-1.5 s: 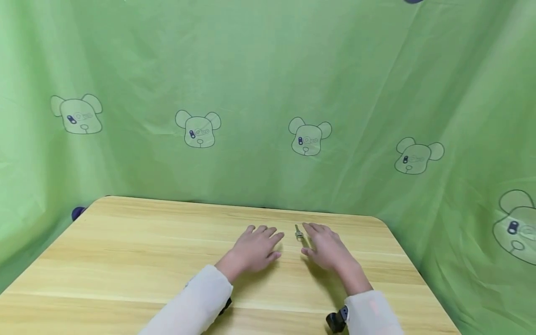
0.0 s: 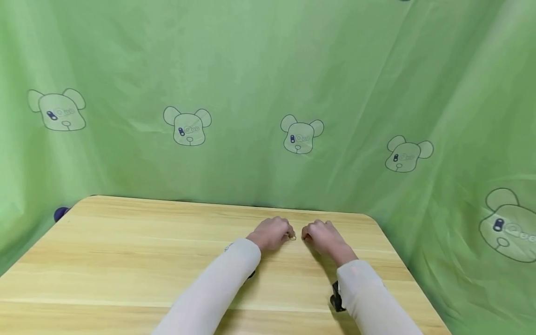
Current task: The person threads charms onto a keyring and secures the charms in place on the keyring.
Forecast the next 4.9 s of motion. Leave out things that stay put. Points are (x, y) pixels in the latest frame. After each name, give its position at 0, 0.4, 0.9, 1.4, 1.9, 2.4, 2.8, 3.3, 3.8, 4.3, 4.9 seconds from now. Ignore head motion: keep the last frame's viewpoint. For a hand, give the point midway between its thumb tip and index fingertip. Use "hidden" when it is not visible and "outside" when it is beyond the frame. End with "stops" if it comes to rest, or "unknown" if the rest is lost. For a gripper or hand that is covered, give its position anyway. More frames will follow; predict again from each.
metal keyring with keys: (293, 236) (293, 238) (288, 234) (283, 231) (277, 228) (267, 230) (255, 229) (245, 229) (246, 230) (246, 234) (243, 233)
right hand: (320, 238) (322, 238) (319, 238) (319, 237) (314, 224) (302, 218) (292, 216) (276, 221) (268, 219) (268, 221) (265, 223)

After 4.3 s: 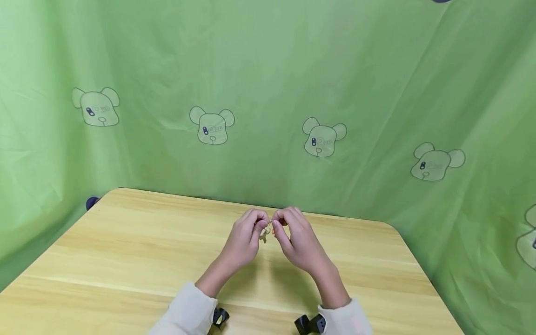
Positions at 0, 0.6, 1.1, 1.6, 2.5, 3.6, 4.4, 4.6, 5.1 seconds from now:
left hand: (281, 222) (278, 220) (277, 219) (275, 218) (272, 215) (278, 218) stops
right hand: (287, 222) (284, 224) (284, 224) (283, 225) (276, 227) (280, 224) stops

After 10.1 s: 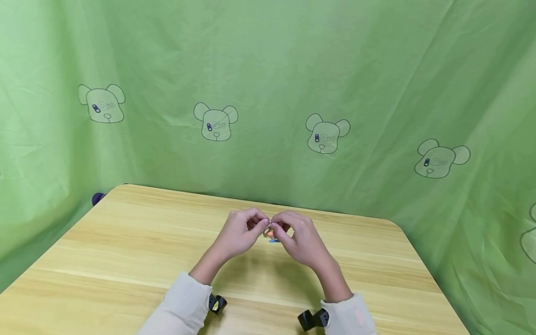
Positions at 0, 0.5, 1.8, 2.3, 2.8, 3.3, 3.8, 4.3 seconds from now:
right hand: (285, 224) (285, 225) (284, 225) (284, 225) (284, 226) (282, 227) (280, 229) (281, 238)

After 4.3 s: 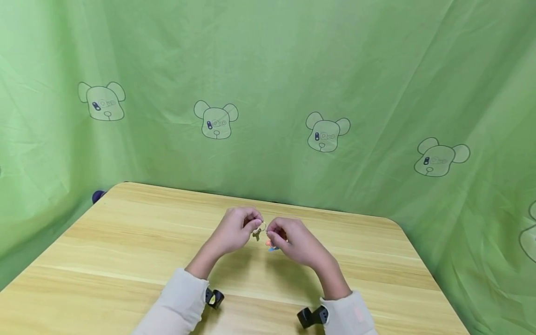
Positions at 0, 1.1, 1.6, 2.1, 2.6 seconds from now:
metal keyring with keys: (257, 233) (251, 264) (255, 267) stops
orange and blue charm: (271, 245) (268, 279) (271, 281) stops
left hand: (275, 223) (265, 257) (268, 262) stops
right hand: (281, 235) (277, 269) (280, 271) (281, 270) (281, 266)

